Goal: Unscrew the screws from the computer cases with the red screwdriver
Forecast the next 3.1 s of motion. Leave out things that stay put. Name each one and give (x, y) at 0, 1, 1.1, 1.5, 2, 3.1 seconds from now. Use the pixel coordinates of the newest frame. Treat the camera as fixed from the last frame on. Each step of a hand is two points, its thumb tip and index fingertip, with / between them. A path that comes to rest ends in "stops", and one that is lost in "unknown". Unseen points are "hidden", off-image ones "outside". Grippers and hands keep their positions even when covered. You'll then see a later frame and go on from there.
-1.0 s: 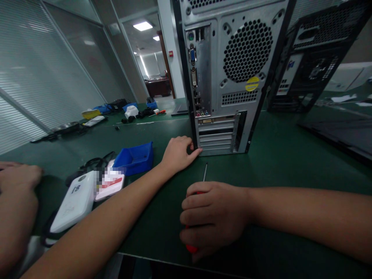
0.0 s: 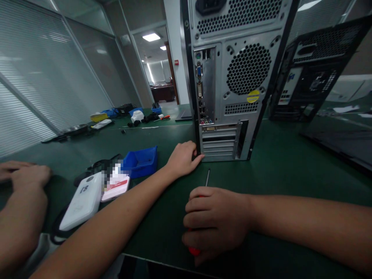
left hand: (203, 156)/(196, 156) (183, 30)/outside (193, 30)/outside (206, 50)/outside (206, 46)/outside (208, 44)/(204, 8)

